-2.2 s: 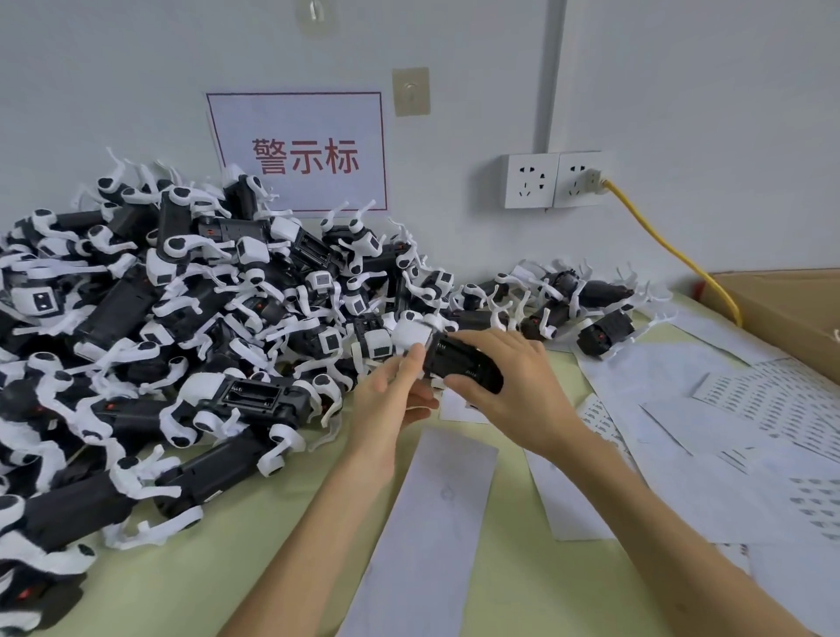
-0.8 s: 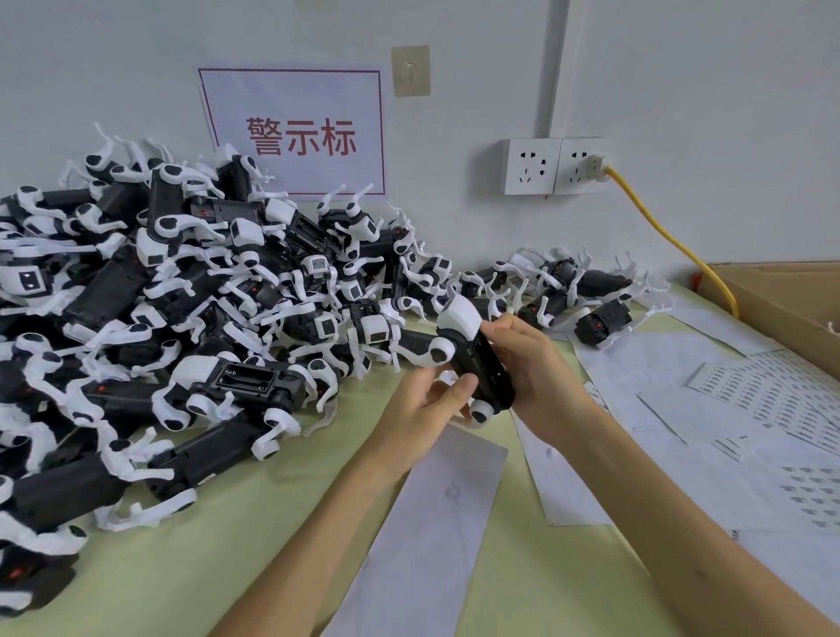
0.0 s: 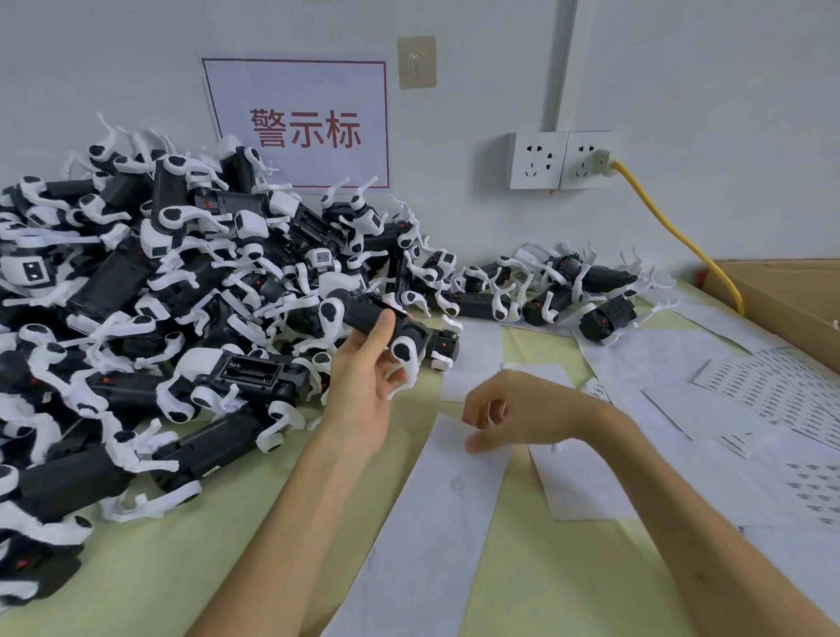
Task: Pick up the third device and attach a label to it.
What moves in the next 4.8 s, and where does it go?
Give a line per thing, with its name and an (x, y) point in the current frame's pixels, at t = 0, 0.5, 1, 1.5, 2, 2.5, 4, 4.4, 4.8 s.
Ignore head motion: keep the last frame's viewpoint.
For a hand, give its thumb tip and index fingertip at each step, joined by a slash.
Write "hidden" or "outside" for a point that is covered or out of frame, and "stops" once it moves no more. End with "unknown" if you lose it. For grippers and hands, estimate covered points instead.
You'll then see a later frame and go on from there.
black and white robot dog toy: (374, 324) (375, 344) (388, 347) (395, 349) (399, 351) (391, 344) (397, 342) (414, 326) (476, 293)
white label sheet strip: (427, 525) (478, 305) (440, 342) (449, 343) (466, 356) (474, 382) (475, 384) (482, 396) (482, 391)
left hand: (390, 313)/(396, 312) (414, 322)/(422, 338) (442, 351)/(434, 344) (452, 360)/(437, 337) (453, 357)/(434, 348) (433, 336)/(430, 338) (445, 323)/(437, 335) (436, 321)/(457, 320) (435, 372)/(472, 365)
right hand: (468, 449)/(473, 439) (497, 329)/(489, 329) (452, 354)/(451, 346) (453, 352)/(456, 349) (483, 330)/(475, 335) (485, 334)/(474, 297) (468, 337)/(474, 333) (446, 351)/(483, 290) (519, 297)/(510, 312)

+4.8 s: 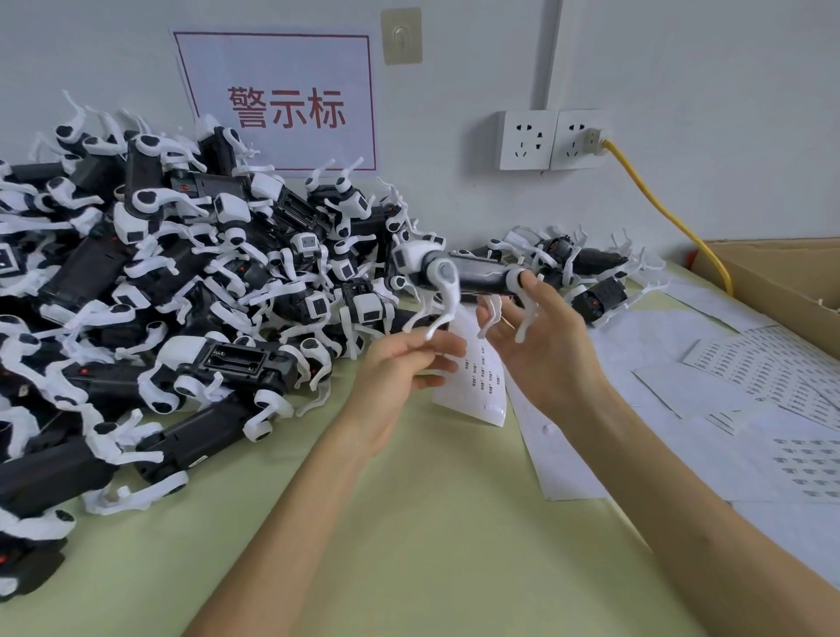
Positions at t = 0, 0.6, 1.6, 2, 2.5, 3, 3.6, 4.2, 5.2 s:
black and white robot dog toy: (466, 274) (460, 341) (435, 333) (435, 332) (434, 333) (435, 334) (444, 346) (443, 346) (438, 344)
white label sheet strip: (472, 373) (487, 383) (477, 387) (478, 387) (478, 388) (479, 389) (481, 396) (481, 397) (480, 390)
left hand: (426, 357)/(463, 348) (452, 331)/(487, 332) (440, 323)/(451, 309) (445, 325)/(450, 308) (444, 327)/(449, 310) (446, 328)/(451, 311) (443, 321)/(471, 309) (442, 319)/(473, 316) (443, 316)/(469, 323)
right hand: (510, 278)/(501, 293) (491, 289)/(486, 267) (461, 309)/(454, 328) (457, 309)/(455, 326) (456, 311)/(457, 324) (457, 314)/(470, 322) (455, 313)/(453, 326) (456, 312)/(454, 325) (456, 319)/(459, 334)

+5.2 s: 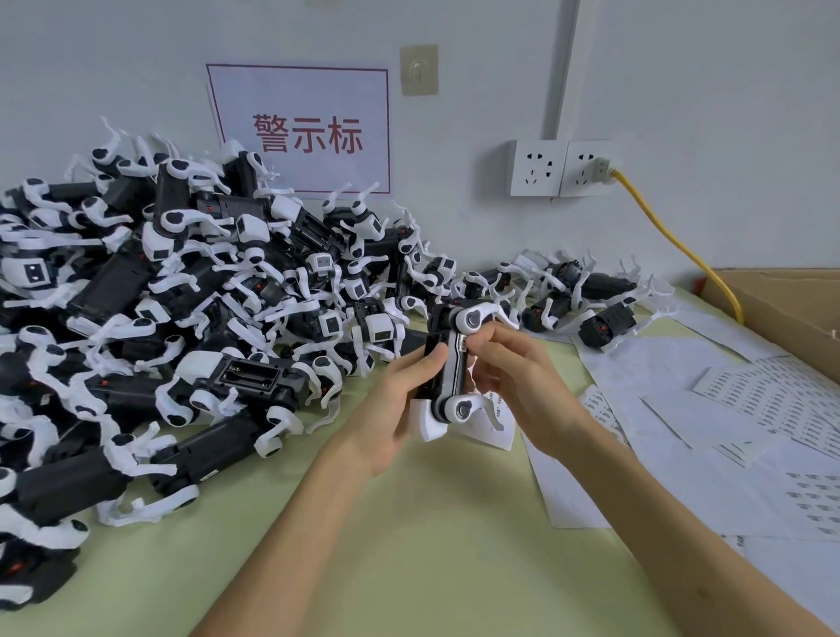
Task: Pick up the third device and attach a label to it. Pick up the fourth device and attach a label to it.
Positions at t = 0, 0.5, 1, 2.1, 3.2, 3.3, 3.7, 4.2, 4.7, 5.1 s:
black and white robot dog toy: (448, 366) (439, 375) (614, 268) hidden hidden hidden hidden hidden hidden hidden
white label sheet strip: (488, 414) (482, 417) (517, 418) stops
black and white robot dog toy: hidden hidden hidden hidden hidden hidden (347, 313) (447, 323) (435, 338) (454, 330)
left hand: (453, 340)/(479, 347) (443, 347)/(467, 360) (388, 351)/(400, 356) (383, 330)/(377, 311) (397, 286)/(364, 281) (385, 290)/(355, 269) (369, 300)/(343, 261) (432, 338)/(417, 290) (407, 319)/(411, 312) (424, 322)/(448, 323)
right hand: (466, 343)/(468, 357) (483, 365)/(469, 300) (646, 280)/(609, 284) (546, 321)/(533, 329) (523, 329)/(507, 337) (519, 330)/(504, 337) (510, 339)/(497, 346) (508, 307)/(448, 325) (464, 342)/(426, 340) (461, 363)/(454, 317)

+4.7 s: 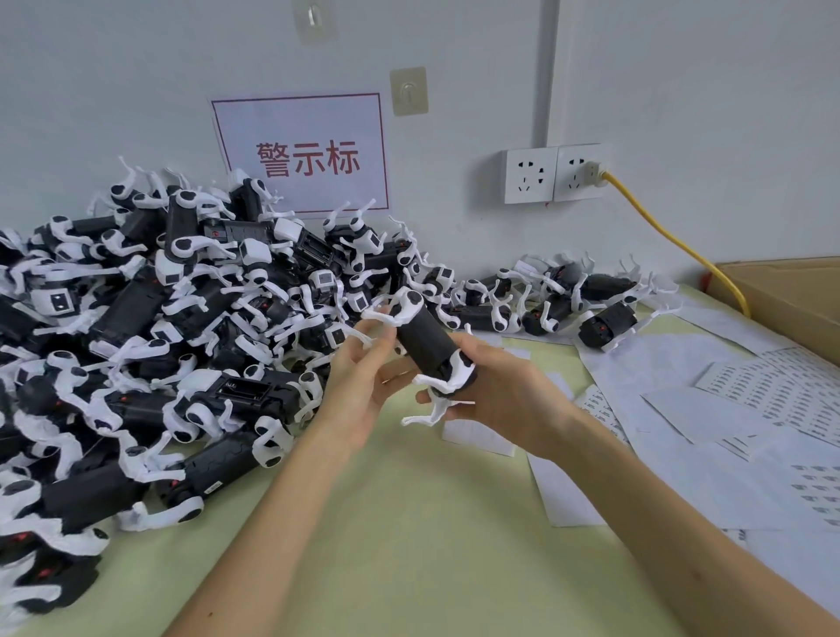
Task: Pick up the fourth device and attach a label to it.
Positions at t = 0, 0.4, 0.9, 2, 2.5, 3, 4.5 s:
white label sheet strip: (480, 432) (480, 432) (480, 432) (480, 432) (480, 432) (491, 351) (451, 383)
black and white robot dog toy: (428, 344) (446, 336) (443, 363) (408, 341) (391, 369) (401, 380) (411, 378)
left hand: (400, 327)/(407, 320) (416, 329)/(442, 329) (436, 343)/(457, 345) (384, 325)/(426, 325) (414, 341)/(418, 353) (439, 374)/(433, 381) (434, 398)/(416, 399)
right hand: (454, 346)/(419, 346) (452, 367)/(446, 323) (446, 353)/(441, 353) (475, 349)/(479, 337) (478, 404)/(489, 359) (500, 328)/(506, 306) (457, 368)/(458, 373)

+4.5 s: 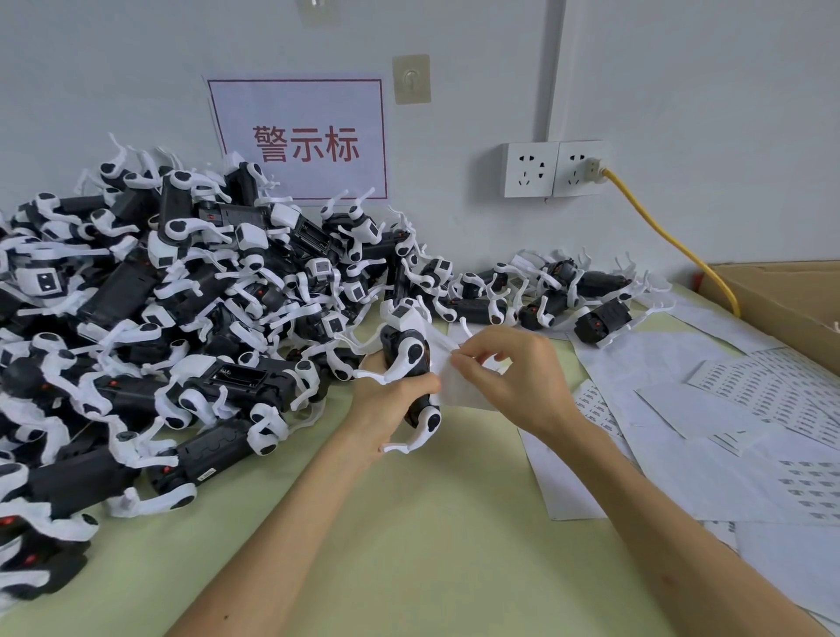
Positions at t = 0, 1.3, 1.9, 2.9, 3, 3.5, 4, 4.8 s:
white label sheet strip: (459, 370) (453, 378) (454, 378) (457, 376) (458, 376) (427, 357) (444, 379) (450, 381)
black and white robot dog toy: (409, 368) (400, 367) (406, 372) (405, 372) (405, 372) (360, 364) (388, 352) (404, 361)
left hand: (432, 389)/(415, 389) (435, 371)/(420, 365) (438, 386)/(420, 382) (436, 379)/(416, 374) (436, 379)/(417, 375) (390, 341)/(372, 361) (421, 336)/(410, 335) (435, 339)/(437, 333)
right hand: (456, 359)/(458, 364) (467, 358)/(460, 364) (451, 374)/(457, 370) (468, 355)/(458, 362) (472, 351)/(464, 359) (482, 342)/(472, 332) (489, 336)/(473, 298) (472, 329)/(466, 318)

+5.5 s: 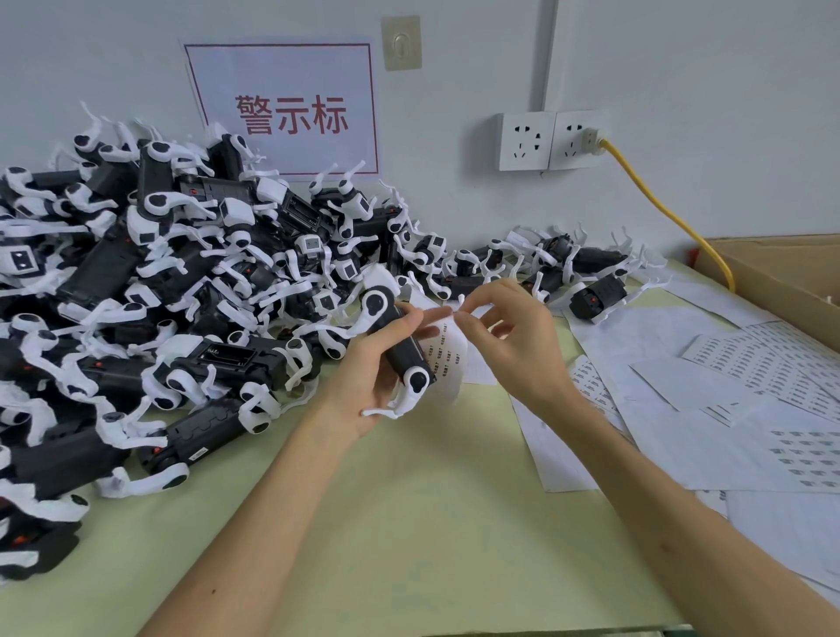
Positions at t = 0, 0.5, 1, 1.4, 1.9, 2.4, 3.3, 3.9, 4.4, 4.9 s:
white label sheet strip: (444, 355) (429, 362) (440, 351) (426, 317) (450, 339) (439, 380) (434, 383) (428, 388) hidden hidden
black and white robot dog toy: (398, 335) (385, 319) (451, 273) (435, 347) (417, 329) (427, 324) (430, 324) (428, 325) (433, 340) (426, 342)
left hand: (428, 311)/(432, 319) (373, 284)/(409, 299) (449, 339)/(445, 305) (429, 312)/(466, 336) (421, 314)/(437, 307) (425, 324)/(434, 307) (439, 333)/(427, 321) (434, 331)/(436, 308) (432, 325)/(456, 322) (451, 320)/(449, 337)
right hand: (457, 316)/(460, 319) (411, 347)/(435, 288) (502, 271)/(487, 263) (467, 298)/(453, 277) (490, 291)/(485, 289) (452, 314)/(448, 320) (453, 315)/(455, 325) (445, 315)/(469, 335) (442, 320)/(459, 343) (446, 325)/(447, 357)

